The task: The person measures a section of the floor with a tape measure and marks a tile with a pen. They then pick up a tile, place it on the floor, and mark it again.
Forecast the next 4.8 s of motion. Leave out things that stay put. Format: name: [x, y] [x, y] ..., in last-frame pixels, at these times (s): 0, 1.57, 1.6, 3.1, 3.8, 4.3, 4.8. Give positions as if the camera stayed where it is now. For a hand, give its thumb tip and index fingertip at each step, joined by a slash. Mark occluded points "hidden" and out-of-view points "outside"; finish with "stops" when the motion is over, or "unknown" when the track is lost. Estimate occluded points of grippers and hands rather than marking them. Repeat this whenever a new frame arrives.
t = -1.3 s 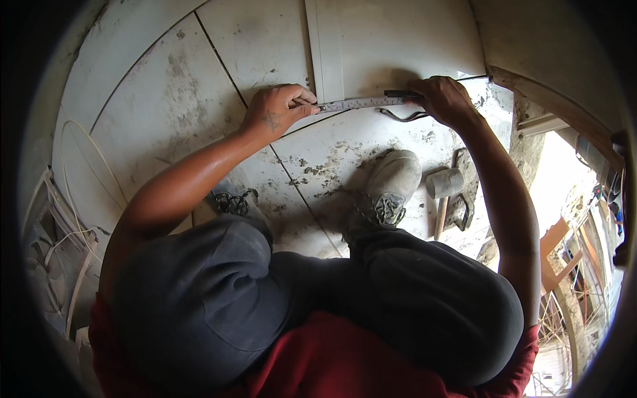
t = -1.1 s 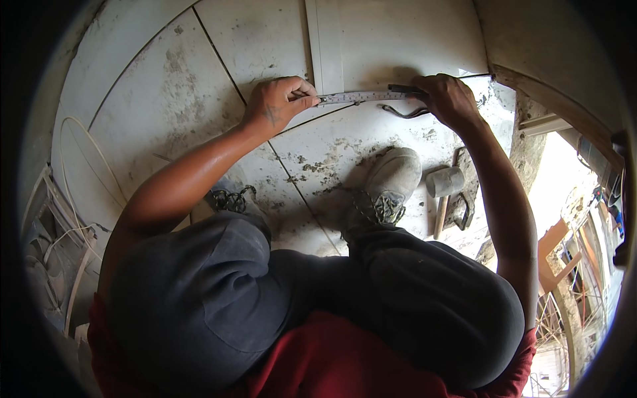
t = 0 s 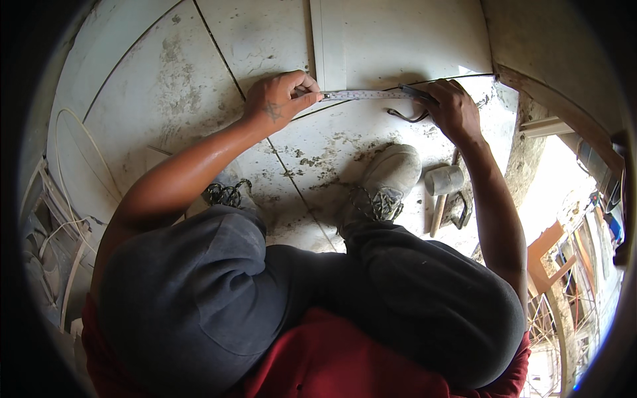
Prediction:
tape measure: [418, 97] [443, 110] stops
black marker pen: [418, 94] [391, 136] [391, 134] [384, 138] stops
right hand: [419, 100]/[422, 90] [356, 116]/[357, 105] [357, 118]/[358, 107] [340, 115]/[354, 109] stops

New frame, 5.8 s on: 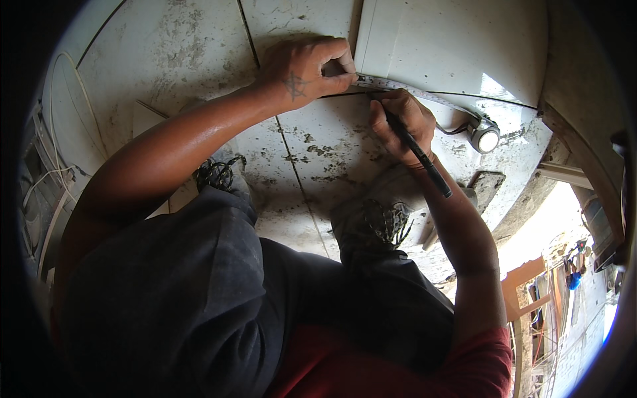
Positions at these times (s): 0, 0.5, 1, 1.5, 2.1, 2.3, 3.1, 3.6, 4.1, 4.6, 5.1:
tape measure: [484, 136] [486, 136] [486, 134] [477, 137] [454, 162] [455, 165] [398, 150] [486, 137] [494, 144] hidden hidden
black marker pen: [414, 148] [511, 268] [506, 164] [472, 148] [471, 169] [470, 170] [437, 174] [481, 165] [502, 169] [525, 161] [125, 53]
long white tile plank: [149, 119] [149, 119] [149, 119] [149, 119] [149, 119] [149, 119] [149, 119] [149, 119] [164, 163] [164, 142] [172, 129]
left hand: [347, 80]/[341, 69] [351, 80]/[343, 72] [350, 79]/[341, 71] [352, 86]/[342, 73] [326, 49]/[327, 39] [343, 66]/[343, 54] [387, 142]/[386, 110] [247, 56]/[234, 37] [190, 177]/[145, 151] [176, 173]/[141, 143] [177, 165]/[148, 134]
right hand: [371, 109]/[387, 109] [491, 217]/[497, 219] [484, 134]/[505, 122] [462, 131]/[475, 117] [442, 159]/[451, 146] [440, 158]/[447, 142] [394, 156]/[398, 135] [473, 134]/[481, 125] [502, 149]/[514, 147] [533, 131]/[540, 125] [131, 77]/[166, 57]

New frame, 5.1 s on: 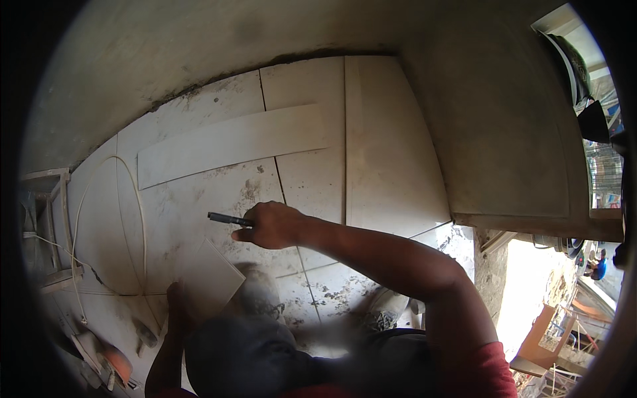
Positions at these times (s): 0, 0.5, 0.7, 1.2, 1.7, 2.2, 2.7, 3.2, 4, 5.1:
black marker pen: [235, 220] [281, 232] [373, 217] [366, 218] [363, 223] [360, 222] [360, 223] [362, 217] [326, 203] [414, 258]
long white tile plank: [206, 284] [211, 266] [203, 259] [209, 259] [209, 259] [209, 259] [209, 259] [194, 274] [193, 275] [353, 181]
narrow white tile strip: [353, 144] [353, 144] [353, 144] [353, 144] [353, 184] stops
left hand: [207, 313]/[183, 280] [213, 299]/[186, 264] [207, 287]/[181, 253] [238, 262]/[219, 233] [346, 248]/[336, 216] [345, 251]/[336, 214] [325, 241]/[310, 213] [203, 310]/[171, 282] [166, 288]/[168, 295] [375, 151]/[348, 147]
right hand: [244, 236]/[257, 232] [293, 243]/[299, 237] [376, 226]/[383, 223] [361, 235]/[370, 234] [359, 235]/[364, 241] [357, 238]/[364, 241] [358, 236]/[364, 241] [358, 224]/[366, 227] [326, 214]/[334, 216] [403, 274]/[402, 266]

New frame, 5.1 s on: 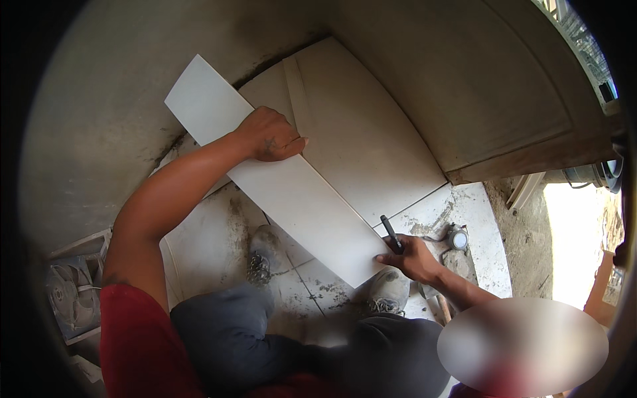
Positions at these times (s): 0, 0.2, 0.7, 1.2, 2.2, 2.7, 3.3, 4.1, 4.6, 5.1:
black marker pen: [393, 237] [391, 235] [393, 305] [357, 320] [359, 316] [358, 322] [363, 326] [366, 290] stops
long white tile plank: [280, 177] [288, 173] [294, 207] [268, 239] [275, 243] [268, 230] [277, 224] [304, 173] stops
narrow white tile strip: [298, 99] [298, 99] [298, 99] [298, 99] [330, 155] [337, 173] stops
left hand: [300, 141]/[275, 148] [313, 141]/[294, 147] [326, 188]/[306, 188] [297, 227]/[285, 223] [342, 197]/[363, 196] [238, 165]/[224, 157] [248, 136]/[235, 127] [280, 88]/[276, 76] stops
right hand: [378, 257]/[384, 248] [374, 254]/[381, 254] [368, 309]/[370, 303] [333, 326]/[338, 313] [335, 324]/[338, 310] [335, 324]/[337, 322] [349, 320]/[346, 325] [358, 276]/[364, 276] [362, 278]/[364, 281] [363, 277]/[367, 282]

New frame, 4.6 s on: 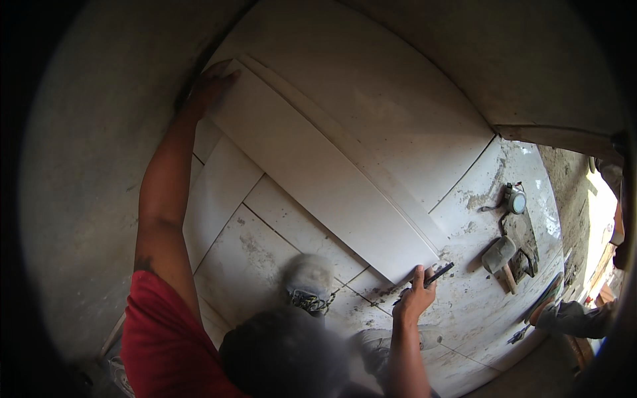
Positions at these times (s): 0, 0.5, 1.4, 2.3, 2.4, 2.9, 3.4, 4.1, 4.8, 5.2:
long white tile plank: [314, 174] [313, 175] [328, 188] stops
left hand: [238, 73]/[228, 62] [239, 74]/[229, 65] [224, 72]/[218, 58] [223, 73]/[216, 56] [223, 73]/[216, 56] [225, 71]/[218, 57] [225, 71]/[218, 58] stops
right hand: [419, 267]/[420, 265] [420, 265]/[423, 264] [416, 261]/[418, 260] [417, 258]/[428, 254] stops

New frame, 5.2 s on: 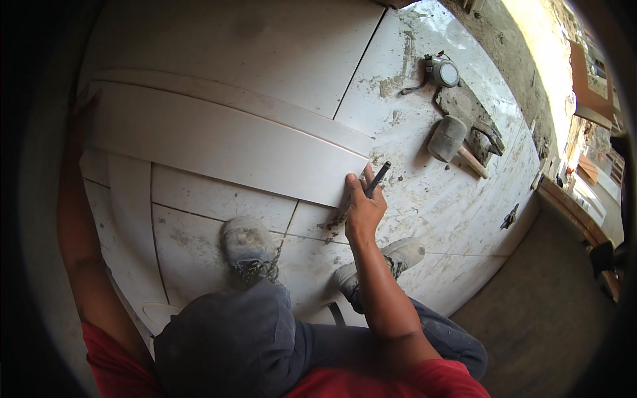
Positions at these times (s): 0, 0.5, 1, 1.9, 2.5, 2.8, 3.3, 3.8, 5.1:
black marker pen: [372, 186] [371, 188] [373, 190] [377, 183] [378, 181] [379, 180] [382, 176] [387, 178] [389, 175]
long white tile plank: [222, 143] [223, 148] [224, 149] [226, 144] [228, 144] [229, 144] [226, 145] [204, 138] [208, 139]
left hand: [98, 96]/[87, 87] [95, 99]/[88, 87] [90, 104]/[89, 95] [96, 96]/[86, 88] [96, 95]/[85, 88] [97, 95]/[86, 88] [100, 92]/[92, 86] [105, 90]/[93, 87] [110, 90]/[87, 90]
right hand: [350, 174]/[363, 164] [348, 177]/[361, 169] [348, 179]/[362, 167] [356, 170]/[366, 164] [359, 165]/[368, 160] [360, 164]/[369, 160] [361, 164]/[366, 159] [369, 163]/[374, 159] [366, 164]/[374, 161]

